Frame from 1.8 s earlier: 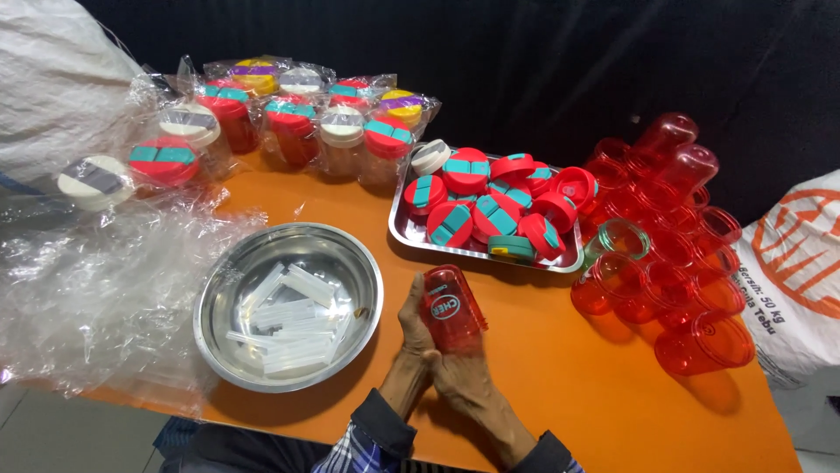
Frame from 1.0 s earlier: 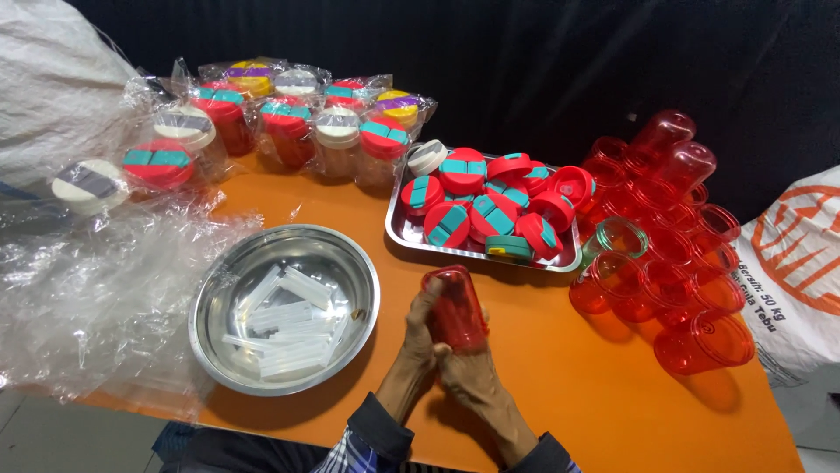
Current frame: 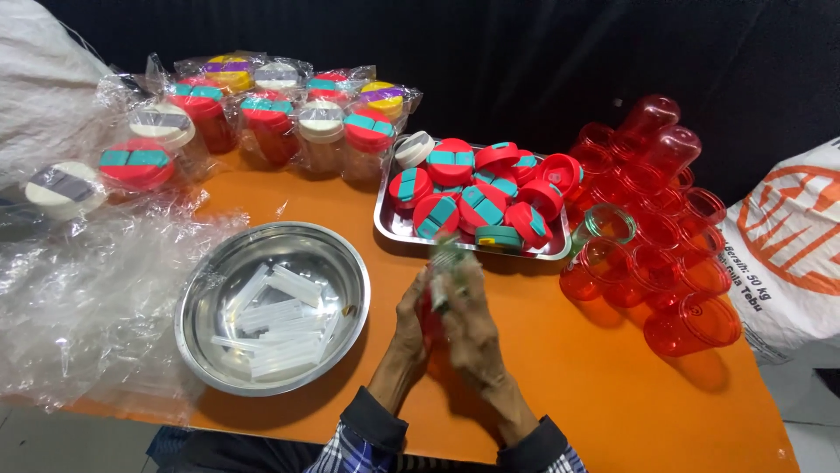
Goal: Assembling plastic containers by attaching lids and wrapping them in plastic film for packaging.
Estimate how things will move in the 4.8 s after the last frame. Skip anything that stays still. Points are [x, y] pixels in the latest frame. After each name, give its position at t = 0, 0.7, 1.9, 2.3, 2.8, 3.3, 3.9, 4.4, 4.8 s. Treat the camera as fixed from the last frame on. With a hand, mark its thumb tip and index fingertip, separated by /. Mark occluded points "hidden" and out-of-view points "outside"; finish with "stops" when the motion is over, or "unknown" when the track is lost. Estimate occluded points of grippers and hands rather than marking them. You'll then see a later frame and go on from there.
red translucent plastic jar: [430, 313] [431, 290] [434, 294] [437, 293] [443, 293] [460, 308] [446, 308] [417, 283] [456, 289]
leaf-patterned cloth: [446, 269] [465, 286] [474, 274] [474, 280] [478, 281] [474, 255] [474, 339] [466, 315] [518, 317]
left hand: [426, 273]/[450, 282] [426, 271]/[432, 267] [430, 273]/[445, 263] [428, 270]/[433, 273] [436, 275]/[445, 277] [478, 315]/[461, 273] [431, 284]/[431, 257] [385, 266]/[401, 258] [420, 265]/[447, 265]
right hand: [448, 314]/[446, 284] [463, 320]/[463, 293] [457, 321]/[459, 287] [458, 320]/[465, 293] [463, 314]/[472, 284] [492, 281]/[470, 258] [460, 292]/[448, 317] [453, 317]/[474, 291] [444, 316]/[486, 264]

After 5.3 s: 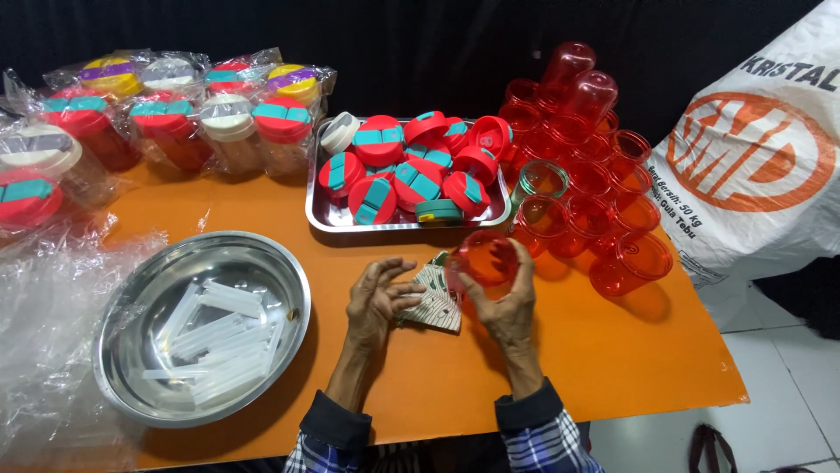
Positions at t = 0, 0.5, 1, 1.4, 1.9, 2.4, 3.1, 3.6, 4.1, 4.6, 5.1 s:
red translucent plastic jar: [483, 265] [510, 266] [503, 265] [490, 267] stops
leaf-patterned cloth: [432, 294] [432, 294] [432, 294] [432, 294] [432, 294] [432, 294] [432, 294] [399, 308] [309, 278] [330, 278] [332, 296]
red lid with teal flaps: [466, 193] [466, 193] [466, 193] [466, 193] [453, 191] [422, 218] [364, 268] [360, 263] [373, 292] [372, 275] [365, 278]
left hand: [373, 267]/[399, 262] [436, 299]/[432, 285] [412, 282]/[409, 273] [413, 269]/[408, 253] [439, 258]/[446, 208] [435, 240]/[432, 210] [328, 251]/[363, 249] [330, 258]/[351, 245] [350, 260]/[371, 253] [349, 259]/[368, 251] [345, 250]/[381, 259]
right hand: [462, 276]/[509, 241] [483, 271]/[539, 239] [484, 273]/[543, 239] [473, 238]/[491, 215] [467, 220]/[454, 172] [477, 173]/[475, 157] [380, 262]/[390, 239] [426, 316]/[411, 304] [351, 299]/[359, 262] [394, 303]/[387, 248] [383, 317]/[363, 269]

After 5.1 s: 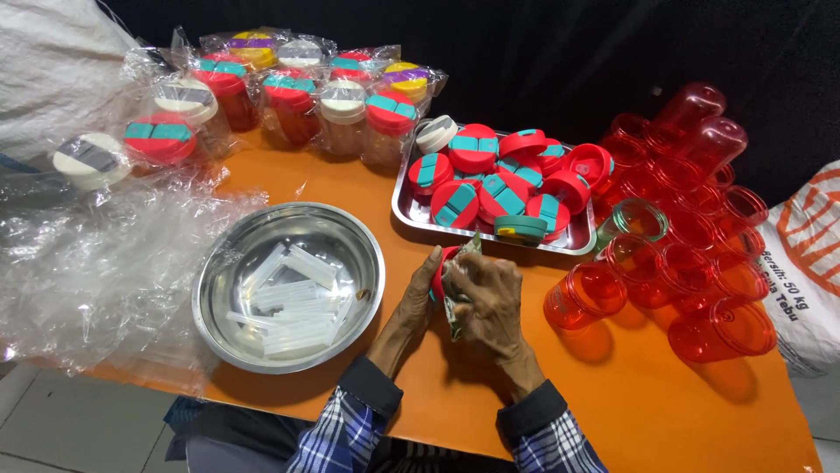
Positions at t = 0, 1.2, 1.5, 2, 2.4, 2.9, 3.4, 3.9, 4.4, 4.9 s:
leaf-patterned cloth: [459, 280] [459, 264] [457, 264] [426, 258] [465, 254] [486, 266] [452, 262] [446, 249] [459, 245] [452, 249]
red lid with teal flaps: [446, 273] [442, 270] [440, 267] [447, 256] [447, 265] [450, 262] [432, 257] [437, 274] [442, 284] [424, 269]
left hand: [434, 242]/[464, 259] [423, 246]/[448, 244] [415, 241]/[444, 242] [431, 251]/[459, 254] [451, 259]/[445, 235] [457, 262]/[439, 243] [443, 253]/[440, 246] [420, 236]/[449, 246] [430, 248]/[454, 245] [394, 240]/[430, 239]
right hand: [457, 316]/[443, 265] [449, 307]/[458, 283] [448, 289]/[450, 272] [432, 287]/[428, 274] [470, 263]/[464, 273] [482, 263]/[475, 269] [472, 280]/[459, 264] [458, 280]/[450, 252] [464, 265]/[452, 270] [452, 284]/[446, 266]

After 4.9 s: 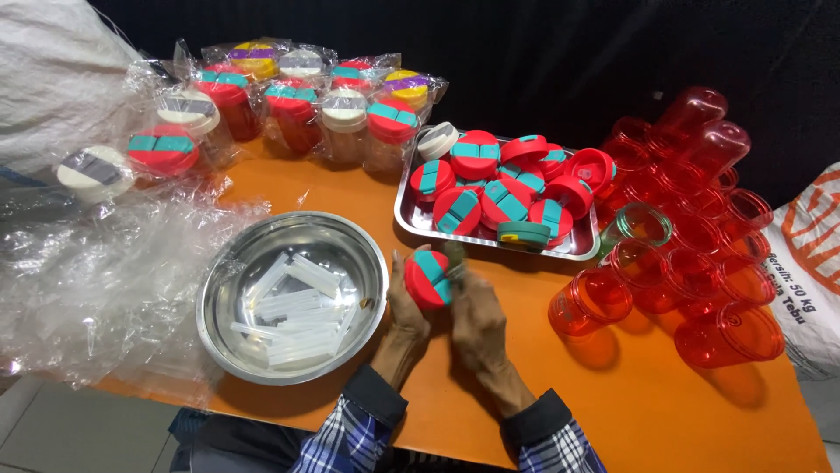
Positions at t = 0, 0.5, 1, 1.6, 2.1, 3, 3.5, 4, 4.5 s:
leaf-patterned cloth: [455, 259] [425, 283] [454, 269] [447, 263] [453, 273] [455, 263] [438, 273] [454, 271] [474, 269]
red lid with teal flaps: [428, 279] [425, 267] [428, 270] [427, 266] [426, 262] [428, 252] [429, 247] [436, 267] [459, 294]
left hand: [398, 250]/[433, 248] [393, 249]/[428, 264] [404, 243]/[415, 266] [447, 268]/[448, 251] [416, 248]/[433, 245] [446, 276]/[463, 275] [424, 254]/[432, 255] [426, 250]/[452, 249] [469, 281]/[476, 270]
right hand: [456, 293]/[450, 276] [437, 306]/[428, 277] [448, 292]/[451, 263] [454, 294]/[448, 268] [445, 307]/[441, 291] [466, 276]/[460, 246] [446, 300]/[459, 263] [466, 287]/[466, 258] [476, 278]/[477, 249]

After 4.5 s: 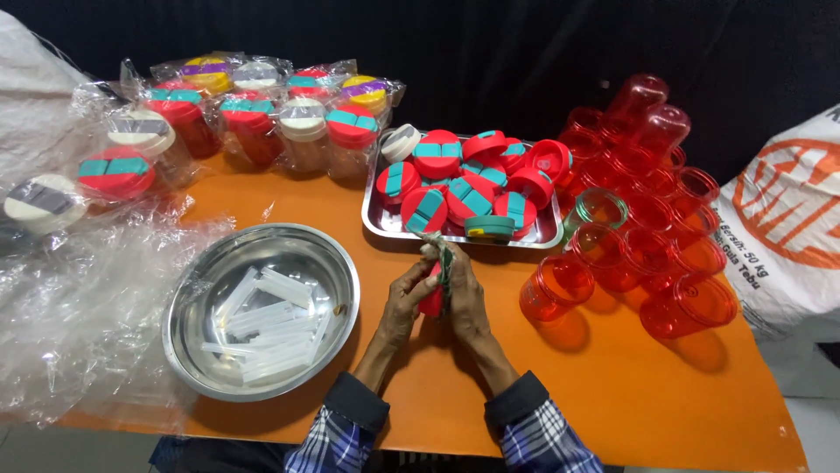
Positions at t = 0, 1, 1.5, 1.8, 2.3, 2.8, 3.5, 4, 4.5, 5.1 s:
leaf-patterned cloth: [442, 265] [576, 373] [570, 358] [579, 370] stops
red lid with teal flaps: [432, 292] [444, 298] [442, 309] [437, 311] [437, 311] [437, 311] [437, 311] [436, 294] stops
short translucent plastic straw: hidden hidden hidden hidden hidden hidden [433, 243] [456, 262] [448, 269] [445, 274]
left hand: [438, 278]/[445, 266] [466, 321]/[447, 273] [468, 335]/[438, 280] [391, 339]/[388, 312] [276, 336]/[273, 290] [289, 338]/[286, 292] [435, 340]/[402, 296] [452, 316]/[435, 270] [441, 297]/[438, 285] [437, 299]/[436, 288]
right hand: [444, 275]/[444, 246] [572, 388]/[602, 350] [555, 379]/[572, 357] [468, 364]/[461, 348] [311, 290]/[298, 287] [297, 297]/[296, 281] [423, 255]/[424, 245] [443, 273]/[441, 261] [439, 278]/[439, 265] [434, 278]/[434, 268]

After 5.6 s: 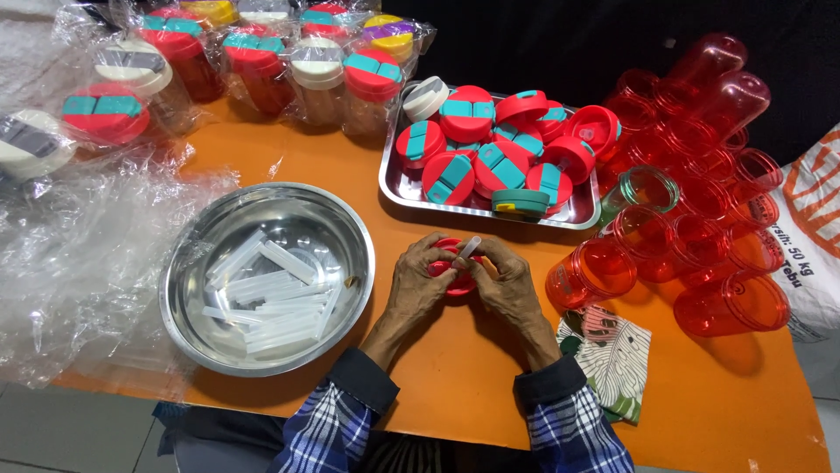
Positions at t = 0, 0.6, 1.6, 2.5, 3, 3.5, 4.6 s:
red lid with teal flaps: [453, 267] [454, 268] [454, 268] [453, 268] [453, 268] [454, 265] [459, 283]
short translucent plastic straw: [467, 250] [468, 252] [463, 256] [463, 257] [464, 256] [465, 253] [469, 270]
left hand: [455, 273]/[457, 262] [459, 268]/[460, 264] [459, 272]/[455, 267] [460, 266]/[458, 264] [462, 267]/[458, 266] [458, 267]/[457, 260] [461, 318]/[454, 248]
right hand: [460, 256]/[458, 244] [459, 259]/[462, 255] [454, 262]/[455, 256] [453, 261]/[459, 257] [452, 260]/[460, 258] [452, 259]/[456, 253] [451, 275]/[464, 250]

